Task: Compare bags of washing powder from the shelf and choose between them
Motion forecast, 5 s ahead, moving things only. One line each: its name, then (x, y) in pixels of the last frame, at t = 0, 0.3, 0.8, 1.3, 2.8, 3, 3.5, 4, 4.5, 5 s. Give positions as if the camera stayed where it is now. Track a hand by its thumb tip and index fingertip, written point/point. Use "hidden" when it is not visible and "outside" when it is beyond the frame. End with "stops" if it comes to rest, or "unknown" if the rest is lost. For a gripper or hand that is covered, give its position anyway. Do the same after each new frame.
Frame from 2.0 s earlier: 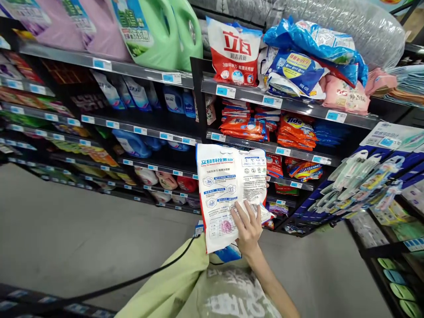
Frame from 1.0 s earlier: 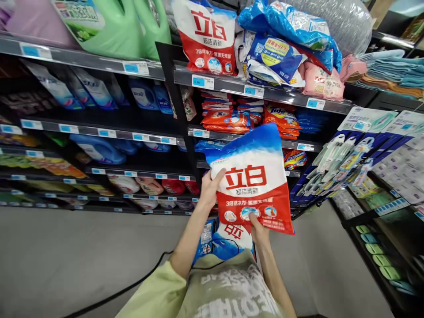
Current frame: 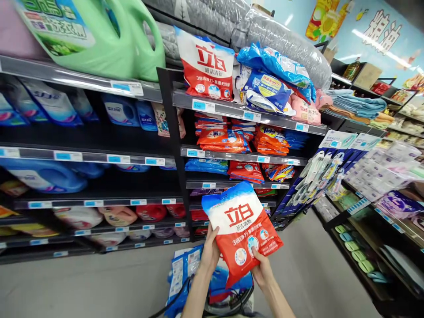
red, white and blue washing powder bag: (241, 230) (259, 198) (257, 174) (245, 169) (249, 165) stops
red, white and blue washing powder bag with handle: (224, 278) (224, 278) (224, 278) (224, 278) (227, 241) (228, 242) (230, 243) (269, 220) (343, 198) (301, 194)
left hand: (219, 225)/(216, 215) (249, 221)/(241, 206) (257, 179)/(246, 171) (241, 164)/(236, 161) (220, 253)/(218, 258) unknown
right hand: (253, 247)/(251, 240) (268, 210)/(266, 206) (262, 176)/(260, 174) unknown

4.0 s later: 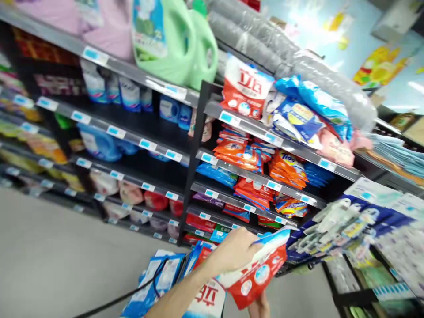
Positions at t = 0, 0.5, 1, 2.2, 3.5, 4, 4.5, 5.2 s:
red, white and blue washing powder bag with handle: (255, 268) (266, 222) (247, 210) (242, 203) (190, 221) (189, 221) (234, 200) (236, 202)
left hand: (258, 245)/(251, 257) (317, 211)/(319, 198) (246, 203)/(242, 191) (246, 181)/(246, 181) unknown
right hand: (266, 277)/(256, 268) (269, 247)/(263, 235) (269, 249)/(265, 236) (261, 234)/(259, 223) (187, 303)/(153, 280) (189, 297)/(158, 280) (253, 245)/(255, 235) (247, 244)/(253, 231)

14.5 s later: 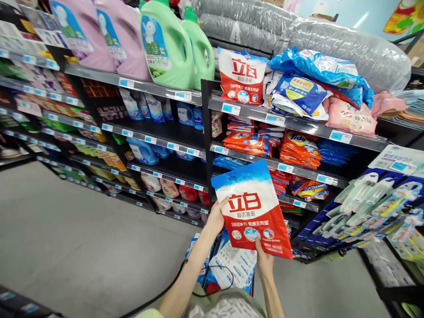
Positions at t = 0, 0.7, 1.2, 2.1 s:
red, white and blue washing powder bag: (252, 210) (275, 208) (278, 181) (269, 173)
left hand: (231, 196)/(231, 193) (253, 200)/(252, 189) (251, 231)/(255, 229) (236, 253)/(238, 255)
right hand: (257, 237)/(262, 229) (279, 225)/(284, 219) (280, 181)/(282, 184) (275, 165)/(280, 166)

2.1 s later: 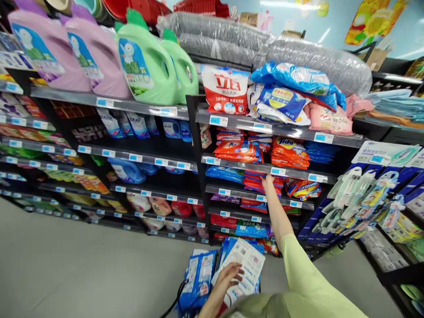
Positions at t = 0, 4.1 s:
red, white and blue washing powder bag: (241, 268) (259, 240)
left hand: (240, 266)/(242, 267) (240, 230)/(239, 230)
right hand: (268, 169)/(273, 169) (268, 257)/(265, 252)

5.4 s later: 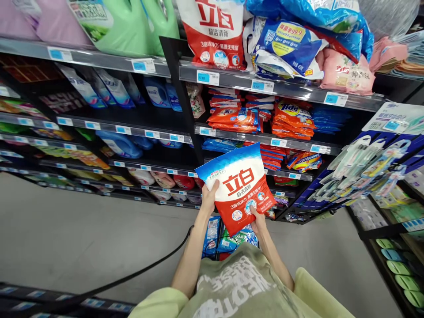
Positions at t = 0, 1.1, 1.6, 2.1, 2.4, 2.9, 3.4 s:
red, white and blue washing powder bag: (238, 187) (216, 215) (215, 217) (242, 194) (252, 196) (262, 179) hidden
right hand: (251, 205)/(253, 200) (236, 228)/(216, 224) (235, 226)/(224, 219) (261, 207)/(263, 201) (270, 204)/(272, 199) (282, 183)/(279, 180) unknown

